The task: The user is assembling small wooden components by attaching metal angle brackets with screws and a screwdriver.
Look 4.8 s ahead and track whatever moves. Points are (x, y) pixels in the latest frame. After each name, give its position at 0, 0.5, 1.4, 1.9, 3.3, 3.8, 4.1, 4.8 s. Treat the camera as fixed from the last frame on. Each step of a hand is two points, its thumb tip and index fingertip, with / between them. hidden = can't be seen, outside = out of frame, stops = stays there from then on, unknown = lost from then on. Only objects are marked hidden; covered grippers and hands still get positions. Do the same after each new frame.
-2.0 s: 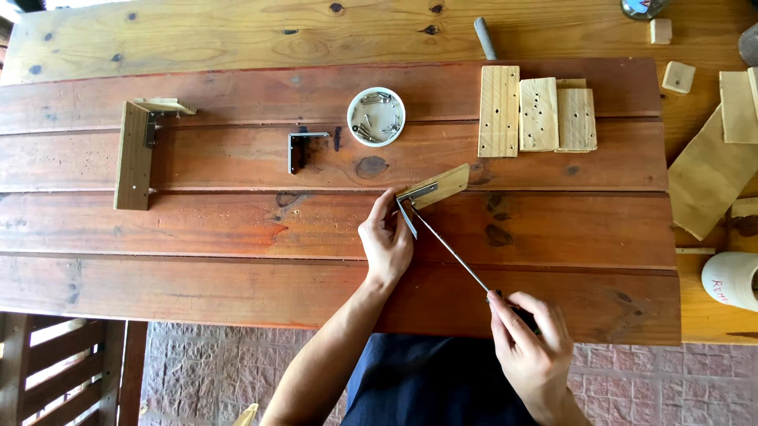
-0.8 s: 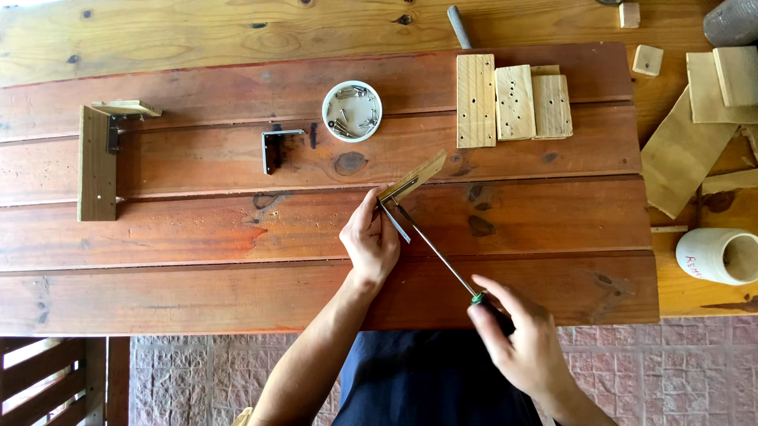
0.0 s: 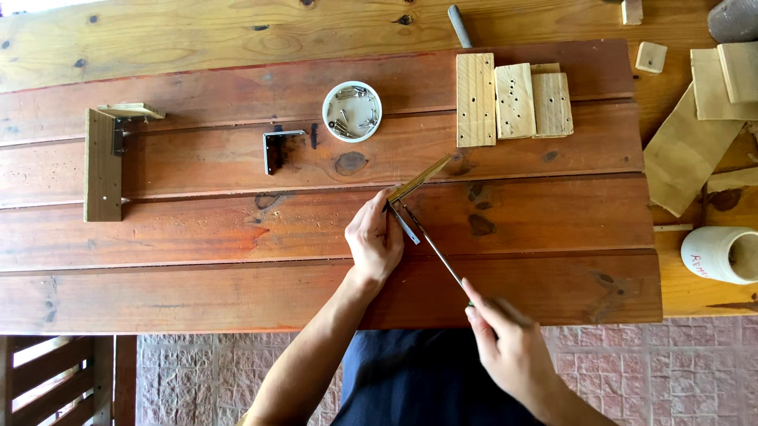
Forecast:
screwdriver with black and green handle: (457, 279) (444, 283) (445, 282) (500, 248) (590, 228) (583, 225) (541, 217) (541, 217)
short wooden board with metal angle bracket: (418, 180) (418, 182) (415, 183) (418, 213) (425, 207) (425, 206) (413, 205) (371, 188)
left hand: (383, 212)/(391, 190) (382, 212)/(388, 192) (386, 199)/(385, 187) (381, 208)/(381, 176) (410, 203)/(398, 193) (408, 206)/(397, 195) (402, 203)/(390, 193) (356, 190)/(331, 179)
right hand: (472, 315)/(467, 282) (454, 319)/(449, 284) (457, 310)/(444, 280) (487, 288)/(495, 266) (565, 256)/(577, 244) (563, 260)/(587, 241) (500, 232)/(504, 217) (373, 113)/(372, 116)

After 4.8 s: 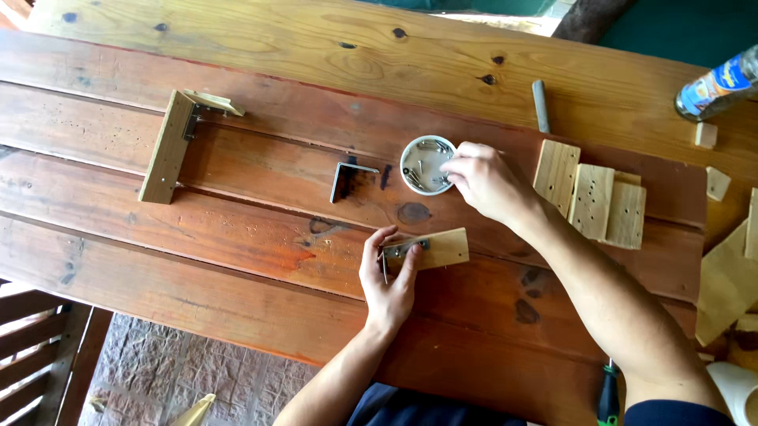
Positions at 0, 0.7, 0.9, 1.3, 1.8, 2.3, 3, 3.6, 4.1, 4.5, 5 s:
screwdriver with black and green handle: (609, 381) (609, 381) (609, 381) (609, 381) (609, 381) (609, 381) (671, 375) (625, 365) (515, 362) (511, 359) (508, 361)
short wooden board with metal angle bracket: (431, 250) (439, 255) (453, 260) (471, 278) (472, 279) (478, 286) (584, 305) (520, 271) (458, 255) stops
small metal screw: hidden (448, 231) (465, 264) (474, 288) (477, 291) (482, 296) hidden hidden (454, 263) stops
left hand: (415, 248)/(393, 228) (428, 251)/(412, 237) (444, 265)/(431, 250) (466, 285)/(456, 275) (465, 289)/(459, 282) (470, 293)/(461, 288) (571, 300)/(580, 285) (504, 273)/(510, 263) (446, 260)/(444, 247) (446, 260)/(446, 248) (448, 262)/(449, 251)
right hand: (449, 173)/(447, 176) (457, 231)/(452, 233) (472, 271)/(468, 274) (479, 294)/(476, 297) (478, 293)/(479, 294) (487, 291)/(483, 301) (606, 380)/(654, 375) (595, 381)/(598, 363) (515, 379)/(515, 362) (515, 380)/(515, 363) (511, 388)/(509, 358)

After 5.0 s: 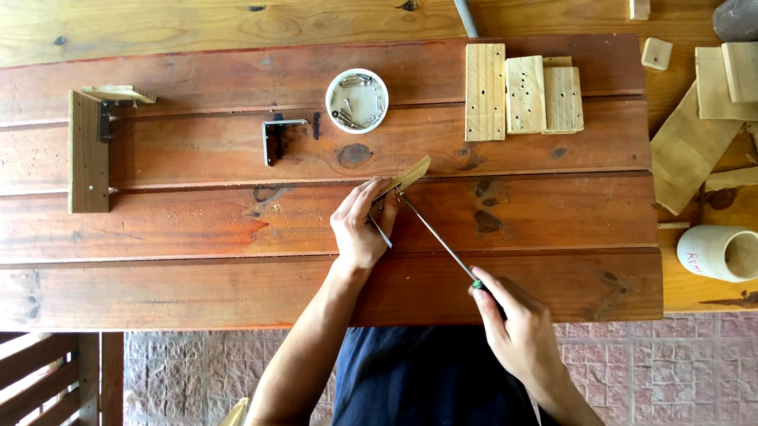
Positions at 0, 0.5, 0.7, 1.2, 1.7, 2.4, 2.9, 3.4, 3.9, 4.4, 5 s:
screwdriver with black and green handle: (462, 264) (466, 266) (464, 267) (460, 266) (459, 270) (457, 264) (453, 263) (459, 266) (526, 256) (605, 215) (614, 216)
short wooden board with metal angle bracket: (402, 181) (407, 180) (408, 179) (412, 179) (412, 179) (410, 175) (405, 177) (414, 185) (455, 208) (573, 225) (580, 253)
small metal screw: (399, 193) (402, 192) (402, 193) (404, 191) (405, 193) (406, 193) (402, 193) (406, 195) (425, 202) (513, 212) (524, 231)
left hand: (391, 191)/(388, 179) (390, 193)/(392, 180) (389, 195)/(392, 181) (394, 196)/(395, 182) (393, 198)/(397, 185) (395, 195)/(399, 183) (392, 195)/(394, 184) (397, 199)/(399, 187) (420, 206)/(413, 194) (509, 216)/(509, 202) (513, 233)/(519, 204)
right hand: (478, 293)/(473, 267) (480, 293)/(485, 276) (480, 297)/(480, 274) (475, 298)/(464, 269) (484, 299)/(466, 271) (475, 298)/(466, 266) (461, 300)/(461, 266) (473, 300)/(468, 271) (536, 285)/(541, 271) (599, 246)/(612, 232) (591, 239)/(616, 209)

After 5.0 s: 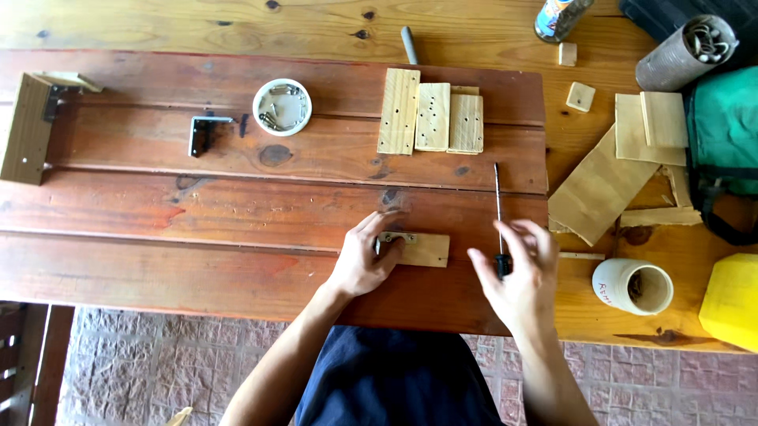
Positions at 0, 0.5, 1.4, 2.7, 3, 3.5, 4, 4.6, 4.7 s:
short wooden board with metal angle bracket: (413, 248) (406, 243) (402, 215) (336, 217) (306, 199) (306, 199) (306, 199) (335, 214) (334, 213)
long wooden board with drilled holes: (398, 111) (398, 111) (398, 111) (304, 188) (313, 218) (334, 227) (302, 212) (279, 210) (282, 210)
small metal screw: (411, 238) (407, 233) (405, 220) hidden hidden hidden (392, 218) (404, 224) (402, 223)
left hand: (402, 239)/(408, 212) (395, 240)/(398, 204) (396, 155)/(380, 121) (302, 240)/(270, 214) (273, 284)/(254, 228) (273, 241)/(274, 199) (253, 224)/(249, 196) (244, 188)/(239, 170) (258, 182)/(252, 162)
right hand: (474, 252)/(496, 224) (422, 262)/(421, 225) (411, 249)/(418, 218) (376, 244)/(378, 222) (367, 237)/(393, 185) (366, 252)/(391, 222) (382, 249)/(406, 209) (397, 254)/(415, 212) (397, 253)/(415, 214)

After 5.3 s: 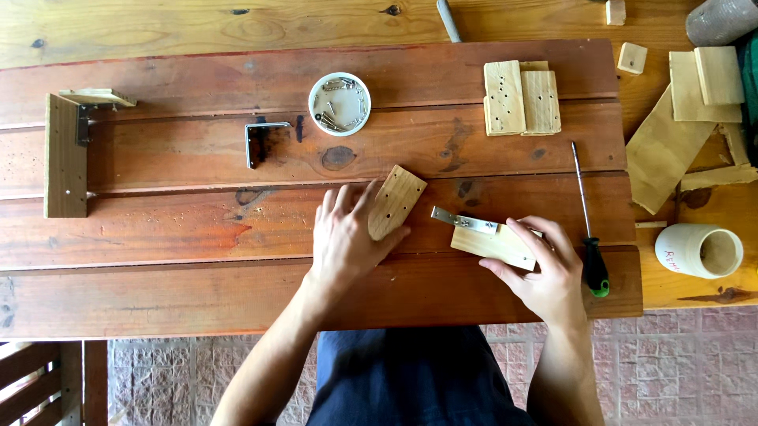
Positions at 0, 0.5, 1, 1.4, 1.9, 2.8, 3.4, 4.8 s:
short wooden board with metal angle bracket: (494, 240) (468, 235) (457, 221) (444, 214) (446, 208) (448, 201) (446, 195) (424, 209)
long wooden board with drilled holes: (386, 209) (378, 224) (389, 223) (399, 224) (401, 224) (402, 222) (400, 220) (384, 218)
small metal screw: (489, 226) (470, 221) hidden hidden hidden hidden hidden hidden
left hand: (403, 230)/(378, 179) (359, 256)/(360, 209) (380, 247)/(381, 203) (399, 220)/(401, 202) (398, 216)/(406, 210) (399, 216)/(406, 213) (397, 217)/(405, 213) (355, 243)/(340, 191)
right hand: (486, 256)/(511, 218) (459, 256)/(488, 213) (454, 242)/(470, 201) (448, 242)/(461, 199) (442, 245)/(455, 200) (441, 243)/(454, 199) (443, 248)/(456, 196) (441, 243)/(446, 207)

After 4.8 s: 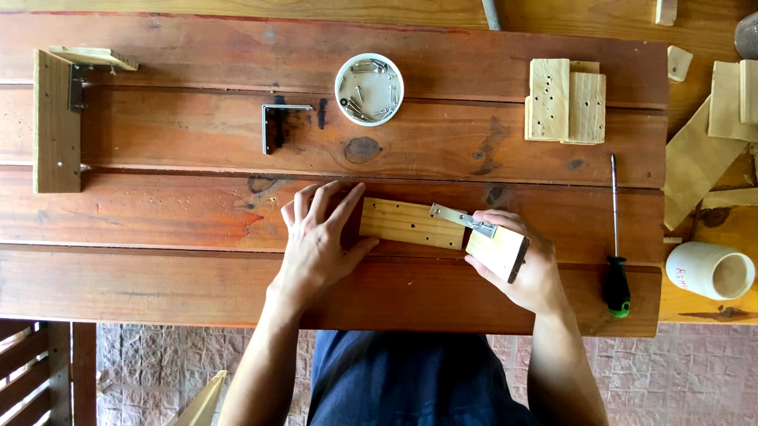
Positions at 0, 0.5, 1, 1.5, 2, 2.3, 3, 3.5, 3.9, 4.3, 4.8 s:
short wooden board with metal angle bracket: (496, 250) (509, 259) (518, 267) (518, 270) (516, 260) (517, 256) (522, 246) (516, 238) stops
long wooden board with drilled holes: (412, 222) (404, 201) (411, 216) (411, 214) (424, 227) (438, 243) (447, 211) (435, 227) (447, 227) stops
left hand: (375, 243)/(364, 187) (378, 231)/(354, 224) (394, 259)/(383, 243) (382, 236)/(385, 213) (433, 274)/(416, 219) (453, 296)/(431, 241) (432, 252)/(431, 215) (433, 232)/(432, 205) (443, 219)/(451, 212) (441, 216)/(451, 211) (443, 217)/(448, 217)
right hand: (469, 254)/(481, 218) (477, 264)/(495, 225) (483, 271)/(505, 233) (481, 275)/(504, 236) (478, 267)/(503, 231) (481, 263)/(508, 228) (491, 257)/(516, 220) (495, 251)/(502, 207) (491, 249)/(496, 205) stops

